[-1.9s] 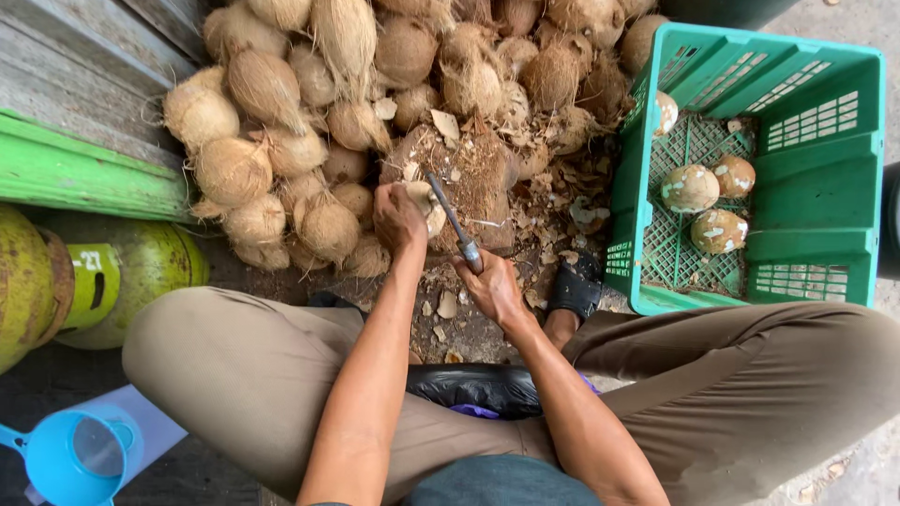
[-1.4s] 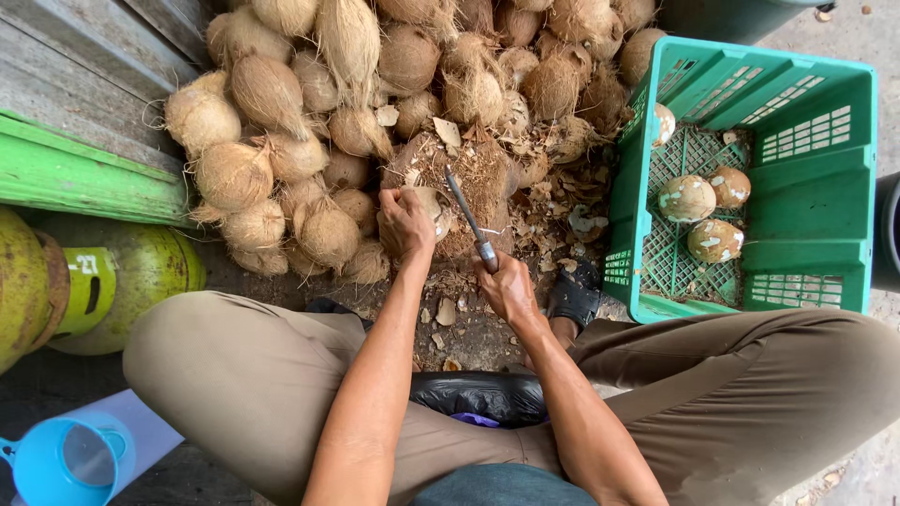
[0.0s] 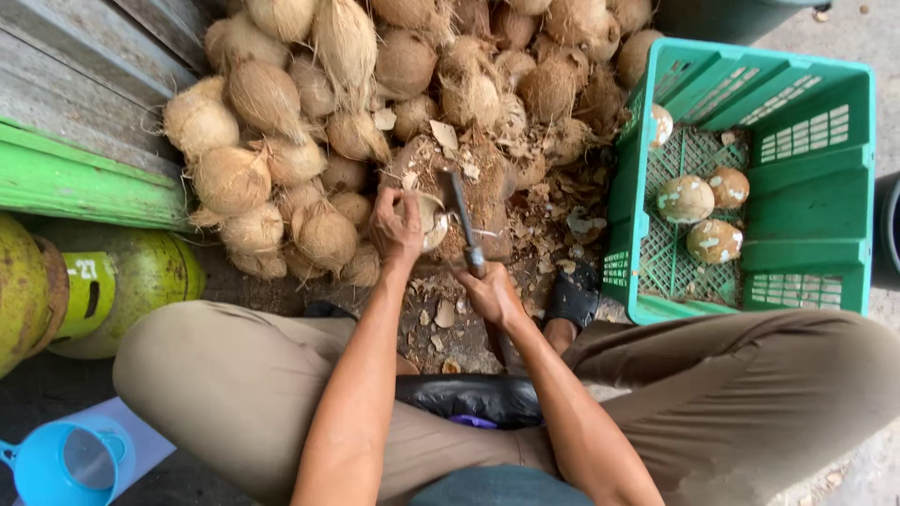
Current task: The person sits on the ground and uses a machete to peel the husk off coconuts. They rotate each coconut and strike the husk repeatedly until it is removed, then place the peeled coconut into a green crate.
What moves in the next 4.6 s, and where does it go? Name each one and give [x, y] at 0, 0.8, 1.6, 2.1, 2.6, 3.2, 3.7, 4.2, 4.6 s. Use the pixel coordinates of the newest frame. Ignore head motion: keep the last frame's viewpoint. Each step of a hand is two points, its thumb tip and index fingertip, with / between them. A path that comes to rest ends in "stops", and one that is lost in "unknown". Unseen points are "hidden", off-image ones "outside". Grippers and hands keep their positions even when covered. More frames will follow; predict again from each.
machete with a wooden handle: [470, 239] [465, 235] [507, 218] [459, 236] [468, 235] [464, 238] [466, 230] [471, 235] [465, 240]
left hand: [406, 190]/[404, 203] [408, 187]/[402, 194] [415, 196]/[411, 203] [437, 201]/[411, 196] [414, 179]/[405, 206] [407, 178]/[405, 208] stops
right hand: [459, 260]/[475, 285] [454, 265]/[460, 280] [468, 245]/[481, 268] [449, 262]/[459, 279] [457, 257]/[464, 275] [455, 259]/[456, 275] [462, 260]/[468, 266] [456, 253]/[471, 272] [458, 262]/[470, 281]

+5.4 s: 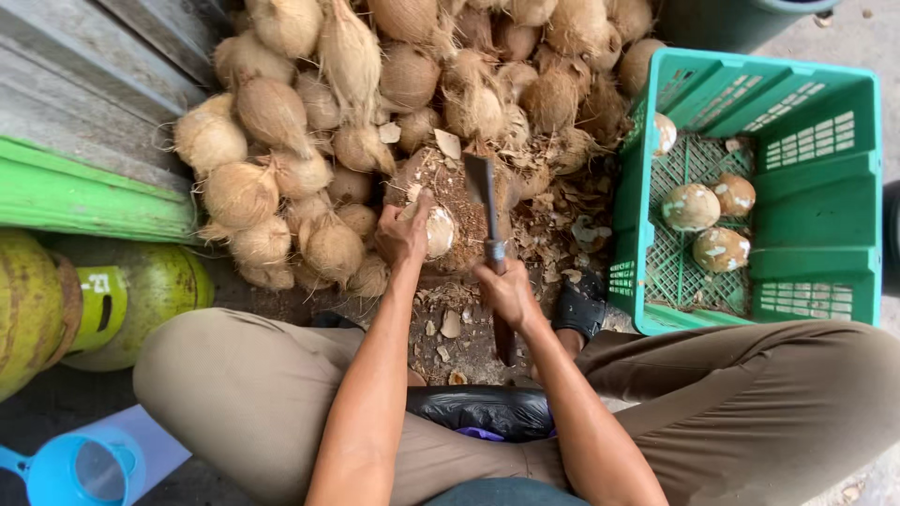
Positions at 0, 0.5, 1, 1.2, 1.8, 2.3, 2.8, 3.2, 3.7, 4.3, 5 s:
machete with a wooden handle: [494, 236] [485, 235] [486, 237] [506, 227] [497, 225] [507, 232] [491, 239] [479, 251] [481, 244] [505, 232] [472, 238]
left hand: [422, 190]/[412, 216] [430, 197]/[420, 202] [433, 198]/[429, 202] [432, 204]/[429, 209] [437, 198]/[433, 200] [458, 208]/[431, 199] [449, 247]/[402, 215] [417, 203]/[408, 206] [411, 196]/[408, 212] [406, 193]/[414, 217] [404, 189]/[415, 210]
right hand: [476, 261]/[483, 273] [471, 269]/[479, 277] [476, 262]/[485, 280] [485, 259]/[489, 275] [481, 249]/[492, 270] [490, 251]/[495, 266] [475, 266]/[490, 283] [469, 283]/[478, 296] [471, 276]/[478, 291] [481, 258]/[488, 276] [463, 265]/[469, 281]

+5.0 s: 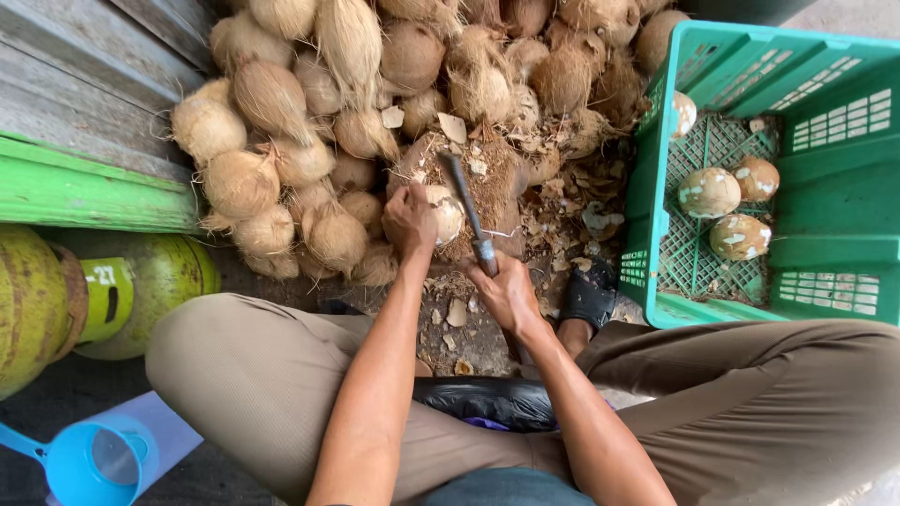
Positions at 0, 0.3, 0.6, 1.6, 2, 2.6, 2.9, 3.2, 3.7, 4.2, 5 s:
machete with a wooden handle: [478, 233] [474, 235] [502, 232] [477, 232] [482, 236] [481, 244] [494, 226] [483, 243] [493, 235] [491, 240] [517, 214]
left hand: [409, 182]/[421, 203] [413, 182]/[425, 202] [416, 188]/[423, 208] [416, 186]/[419, 203] [423, 178]/[424, 203] [417, 184]/[419, 213] [420, 190]/[423, 212] [424, 183]/[420, 211] [416, 188]/[421, 211] [418, 200]/[424, 214] [414, 187]/[414, 207]
right hand: [468, 261]/[475, 277] [467, 262]/[471, 277] [475, 260]/[482, 277] [466, 259]/[477, 277] [471, 260]/[478, 277] [474, 262]/[481, 278] [473, 259]/[483, 281] [469, 262]/[479, 283] [481, 267]/[490, 284] [478, 278]/[483, 293] [491, 252]/[502, 274]

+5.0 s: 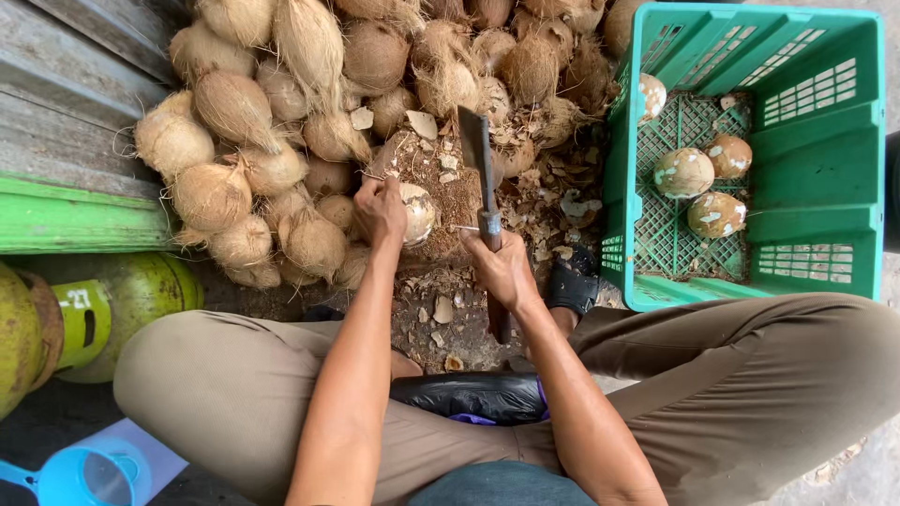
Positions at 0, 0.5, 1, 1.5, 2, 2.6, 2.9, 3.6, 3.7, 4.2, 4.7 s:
machete with a wooden handle: [489, 207] [467, 237] [447, 229] [452, 235] [445, 250] [449, 237] [458, 236] [462, 236] [467, 230] [466, 228] [488, 216]
right hand: [467, 246]/[480, 267] [447, 253]/[456, 274] [439, 263]/[443, 277] [435, 267]/[443, 280] [432, 269]/[442, 282] [440, 269]/[446, 280] [445, 264]/[452, 280] [454, 264]/[464, 280] [454, 262]/[459, 276] [447, 257]/[446, 264] [461, 245]/[471, 264]

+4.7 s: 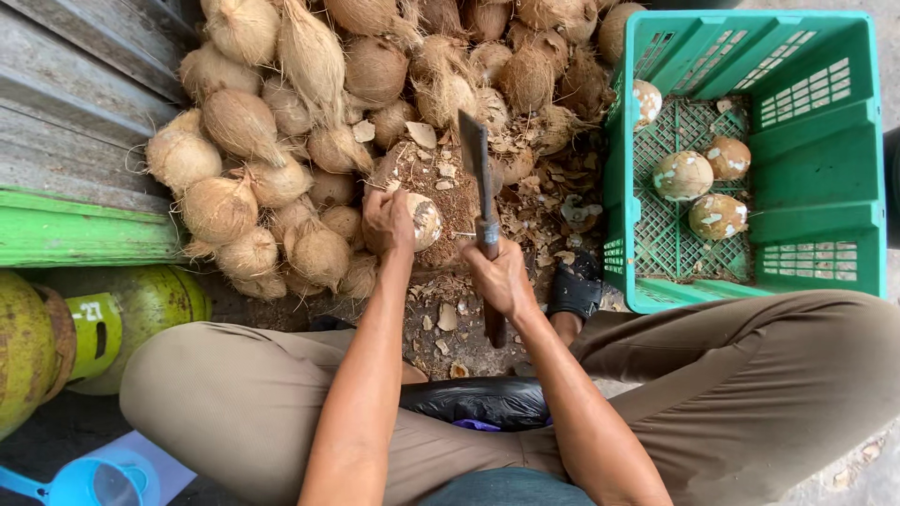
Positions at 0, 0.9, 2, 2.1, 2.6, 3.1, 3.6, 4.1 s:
machete with a wooden handle: [488, 216] [456, 222] [459, 227] [452, 236] [460, 230] [462, 224] [444, 230] [453, 229]
right hand: [461, 246]/[472, 265] [447, 261]/[455, 277] [446, 265]/[457, 283] [442, 260]/[451, 277] [441, 251]/[460, 272] [444, 258]/[459, 280] [446, 253]/[458, 270] [447, 262]/[451, 277]

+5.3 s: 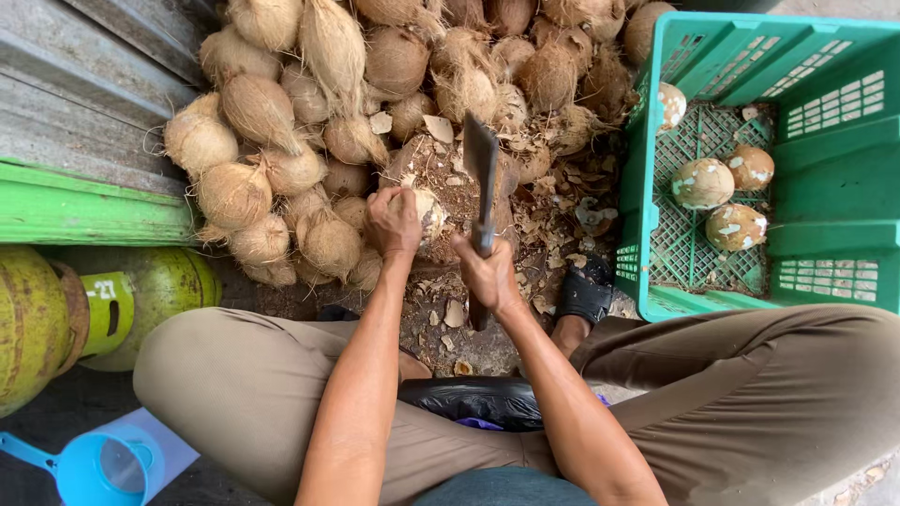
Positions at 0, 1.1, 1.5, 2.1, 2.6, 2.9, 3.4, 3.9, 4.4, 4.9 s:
machete with a wooden handle: [484, 218] [460, 226] [460, 225] [447, 237] [450, 234] [459, 229] [453, 230] [450, 227] [467, 234] [459, 225]
left hand: [403, 191]/[402, 201] [399, 191]/[395, 188] [397, 191]/[398, 193] [387, 190]/[399, 209] [384, 188]/[397, 207] [384, 193]/[397, 212] [392, 186]/[398, 204] [401, 187]/[402, 198] [401, 189]/[406, 194] [404, 197]/[400, 198]
right hand: [454, 246]/[466, 265] [452, 251]/[461, 266] [452, 250]/[467, 268] [450, 259]/[459, 272] [452, 258]/[457, 271] [458, 264]/[464, 275] [452, 259]/[458, 274] [446, 253]/[446, 261] [462, 258]/[466, 271] [455, 261]/[453, 267]

